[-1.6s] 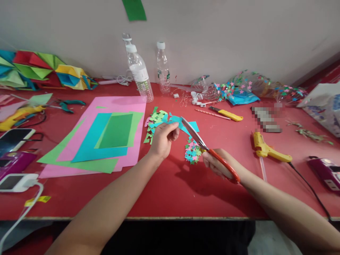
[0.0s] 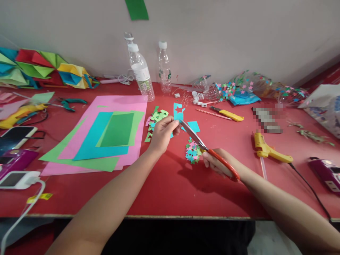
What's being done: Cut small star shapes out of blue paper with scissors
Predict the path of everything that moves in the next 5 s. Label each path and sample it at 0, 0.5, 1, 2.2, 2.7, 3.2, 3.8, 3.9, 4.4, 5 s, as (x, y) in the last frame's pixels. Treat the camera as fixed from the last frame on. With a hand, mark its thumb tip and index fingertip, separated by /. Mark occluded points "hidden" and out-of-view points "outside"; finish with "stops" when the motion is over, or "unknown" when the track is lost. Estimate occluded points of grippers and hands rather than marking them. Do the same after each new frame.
blue paper strip with star cutouts: (178, 113) (179, 113) (179, 114) (180, 120) (179, 120) (178, 114) (182, 114) (183, 114) stops

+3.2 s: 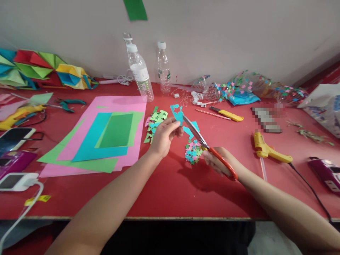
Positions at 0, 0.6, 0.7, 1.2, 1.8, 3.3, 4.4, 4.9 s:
blue paper strip with star cutouts: (177, 114) (182, 114) (182, 114) stops

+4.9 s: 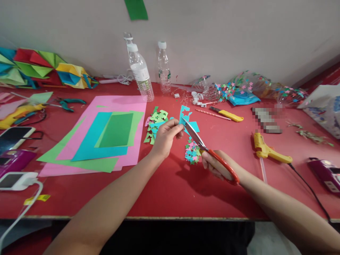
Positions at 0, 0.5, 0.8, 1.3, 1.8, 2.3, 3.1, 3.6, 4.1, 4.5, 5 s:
blue paper strip with star cutouts: (185, 115) (185, 115) (185, 117) (180, 120) (178, 120) (178, 120) (178, 119) (178, 120) (183, 121) (187, 123) (187, 124)
left hand: (183, 126)/(181, 132) (182, 125)/(180, 132) (177, 122)/(174, 128) (178, 121)/(177, 125) (178, 123)/(177, 129) (178, 123)/(176, 129) (176, 122)/(176, 128) (176, 122)/(176, 128) (179, 123)/(178, 129) (182, 126)/(180, 132) (183, 126)/(181, 132)

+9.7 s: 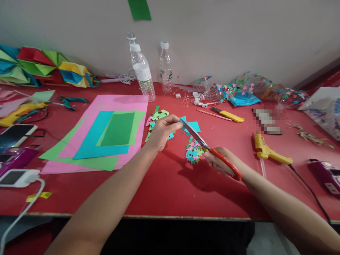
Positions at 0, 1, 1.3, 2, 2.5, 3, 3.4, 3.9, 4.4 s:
red and yellow handled scissors: (209, 149) (216, 139) (215, 139) (221, 132) (222, 132) (222, 132) (222, 132) (219, 131) (221, 130)
blue paper strip with star cutouts: (184, 123) (188, 132) (188, 136) (189, 133) stops
left hand: (182, 124)/(180, 126) (186, 128)/(185, 132) (191, 132)/(187, 143) (178, 128)/(179, 129) (186, 134)/(185, 135) (183, 133)/(182, 134) (185, 135)/(184, 134) (185, 133)/(184, 135) (180, 134)/(183, 136)
right hand: (199, 155)/(212, 165) (205, 143)/(211, 153) (205, 142)/(212, 153) (213, 134)/(213, 145) (214, 133)/(214, 144) (213, 134)/(213, 144) stops

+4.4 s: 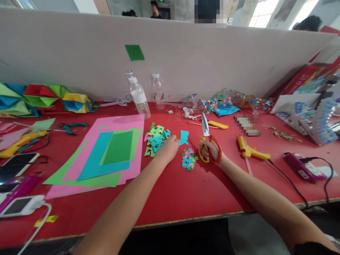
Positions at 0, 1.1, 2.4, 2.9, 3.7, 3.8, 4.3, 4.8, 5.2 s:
red and yellow handled scissors: (208, 137) (208, 138) (205, 137) (206, 137) (202, 146) (200, 148) (200, 154) stops
small blue paper rectangle: (184, 135) (186, 136) (190, 140) (192, 145) (173, 133) (173, 134) (175, 137) stops
left hand: (176, 145)/(178, 147) (182, 137)/(185, 136) (190, 139)/(183, 139) (194, 146)/(190, 148) (175, 137)/(170, 138) (175, 137)/(170, 138) (179, 139)/(178, 141) stops
right hand: (201, 141)/(203, 149) (200, 141)/(202, 149) (195, 144)/(203, 154) (196, 142)/(204, 154) (196, 154)/(202, 157) (194, 157)/(203, 160) (194, 160)/(204, 164) (193, 162)/(204, 165) (193, 162)/(202, 167)

